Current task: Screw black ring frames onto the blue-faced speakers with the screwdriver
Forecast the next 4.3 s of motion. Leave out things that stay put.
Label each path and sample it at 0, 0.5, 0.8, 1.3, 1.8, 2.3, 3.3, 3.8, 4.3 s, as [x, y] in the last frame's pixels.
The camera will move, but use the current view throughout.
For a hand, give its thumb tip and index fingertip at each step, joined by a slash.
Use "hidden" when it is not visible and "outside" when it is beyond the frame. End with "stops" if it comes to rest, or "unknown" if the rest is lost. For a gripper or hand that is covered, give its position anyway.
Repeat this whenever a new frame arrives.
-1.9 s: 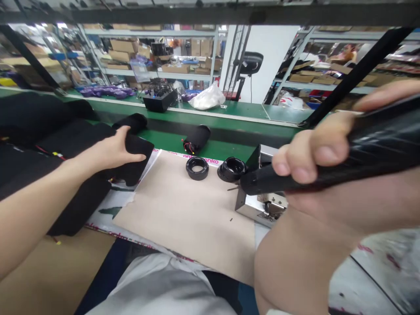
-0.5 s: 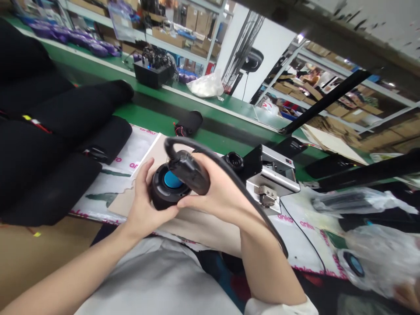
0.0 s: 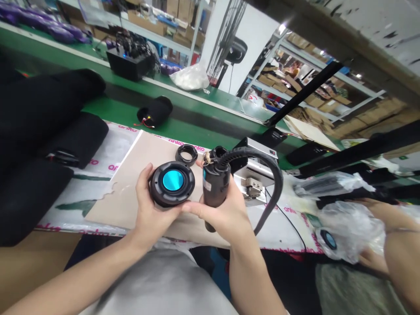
black corded electric screwdriver: [215, 186] [201, 184] [210, 176] [214, 169] [203, 177] [203, 183] [205, 183] [214, 184] [385, 186]
black speaker with blue face: [172, 185] [172, 186] [175, 183] [176, 183] [173, 187] [171, 190] [174, 191] [172, 191] [198, 192]
black ring frame: [172, 183] [174, 184] [177, 181] [178, 180] [174, 184] [171, 187] [174, 188] [173, 190] [210, 192]
left hand: [188, 200]/[147, 165] [180, 207]/[157, 164] [181, 204]/[159, 158] [176, 206]/[166, 155] [183, 217]/[166, 154] [184, 219]/[173, 162] [186, 218]/[167, 163] [190, 211]/[177, 165] [206, 201]/[200, 171]
right hand: [175, 207]/[198, 160] [167, 211]/[189, 163] [178, 197]/[197, 158] [186, 197]/[194, 154] [180, 201]/[184, 160] [178, 205]/[188, 175] [176, 211]/[188, 169] [190, 206]/[200, 171] [406, 168]/[343, 172]

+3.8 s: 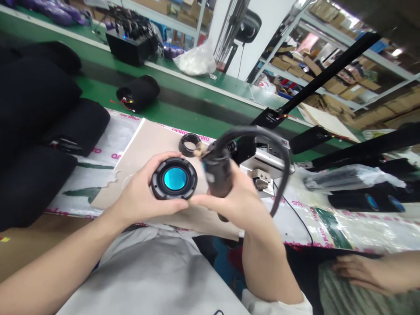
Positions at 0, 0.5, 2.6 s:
black corded electric screwdriver: [219, 175] outside [401, 153]
black speaker with blue face: [174, 181] [201, 183] [219, 187]
black ring frame: [174, 179] [201, 180] [220, 185]
left hand: [192, 202]/[180, 154] [210, 192]/[204, 161] [227, 201]/[224, 165]
right hand: [193, 196]/[204, 160] outside/[376, 164] outside/[381, 129]

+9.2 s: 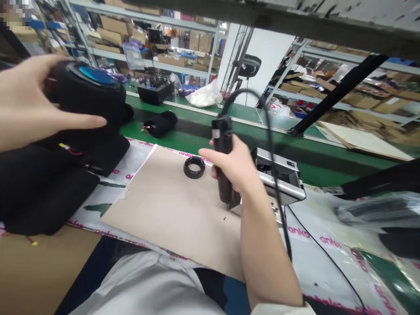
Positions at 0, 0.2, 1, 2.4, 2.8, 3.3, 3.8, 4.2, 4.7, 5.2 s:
black corded electric screwdriver: [224, 159] [205, 165] [186, 177] [195, 178] [183, 179] [185, 180] [185, 180] [181, 184] [201, 185] [204, 193]
black speaker with blue face: hidden [116, 161] [164, 194] [165, 196] [163, 197] [164, 197] [164, 197] [163, 198] [167, 199] [167, 203]
black ring frame: [194, 165] [191, 166] [166, 186] [172, 189] [168, 192] [168, 192] [168, 192] [166, 194] [168, 197] [169, 202]
right hand: [198, 149]/[211, 145] [186, 167]/[198, 150] [169, 208]/[169, 163] [173, 211]/[176, 161] [171, 210]/[166, 173] [166, 211]/[168, 167] [166, 212]/[167, 165] [167, 214]/[173, 175] [175, 213]/[184, 169] [177, 225]/[182, 177]

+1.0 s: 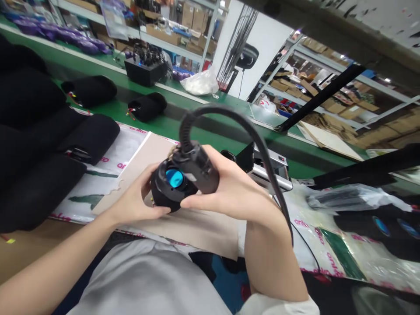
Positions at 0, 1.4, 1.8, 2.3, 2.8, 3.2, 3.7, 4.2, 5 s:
black corded electric screwdriver: [198, 169] [206, 170] [191, 171] [194, 172] [193, 172] [188, 175] [209, 177] [213, 185] [207, 190]
black speaker with blue face: [169, 186] [172, 188] [169, 188] [170, 188] [170, 188] [168, 190] [173, 191] stops
black ring frame: [176, 178] [179, 180] [173, 183] [173, 184] [173, 184] [171, 185] [174, 188] stops
left hand: [172, 207]/[170, 166] [175, 211]/[156, 148] [171, 215]/[164, 153] [176, 216]/[170, 159] [175, 216]/[170, 159] [173, 215]/[171, 159] [188, 207]/[178, 168] [190, 230]/[181, 170] [180, 215]/[179, 163]
right hand: [181, 201]/[179, 154] [184, 203]/[185, 152] [180, 202]/[172, 164] [175, 203]/[174, 158] [174, 203]/[174, 156] [175, 205]/[178, 166] [183, 204]/[190, 161] [185, 216]/[190, 169] [183, 207]/[188, 177]

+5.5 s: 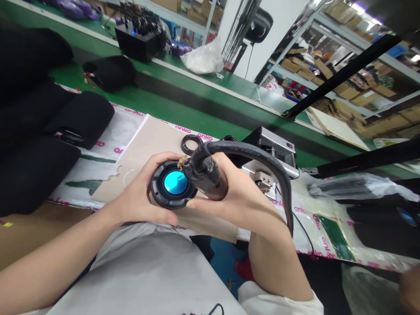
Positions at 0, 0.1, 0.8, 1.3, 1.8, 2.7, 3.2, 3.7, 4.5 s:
black corded electric screwdriver: [208, 177] [208, 177] [206, 178] [204, 178] [217, 179] [375, 167] [372, 148] [368, 117] outside
black speaker with blue face: [174, 185] [174, 185] [173, 187] [173, 185] [173, 187] [220, 187] [223, 187] stops
black ring frame: [175, 183] [174, 183] [173, 185] [174, 182] [173, 186] [219, 182] [224, 183] stops
left hand: [180, 224]/[180, 158] [178, 221]/[181, 159] [179, 227]/[173, 151] [184, 216]/[174, 155] [184, 214]/[182, 161] [224, 201]/[225, 164] [231, 202]/[229, 165] [235, 208]/[231, 166] [232, 207]/[228, 166]
right hand: [189, 201]/[194, 170] [189, 198]/[197, 170] [182, 202]/[185, 162] [185, 201]/[188, 167] [190, 204]/[201, 164] [410, 159]/[322, 149] unknown

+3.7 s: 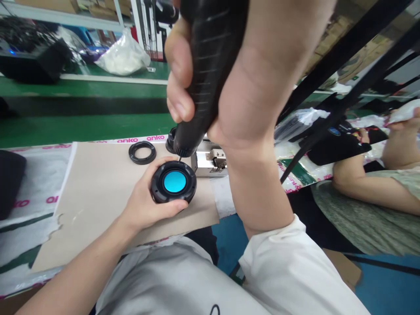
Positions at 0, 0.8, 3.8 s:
black corded electric screwdriver: [207, 70] [303, 77] [283, 109]

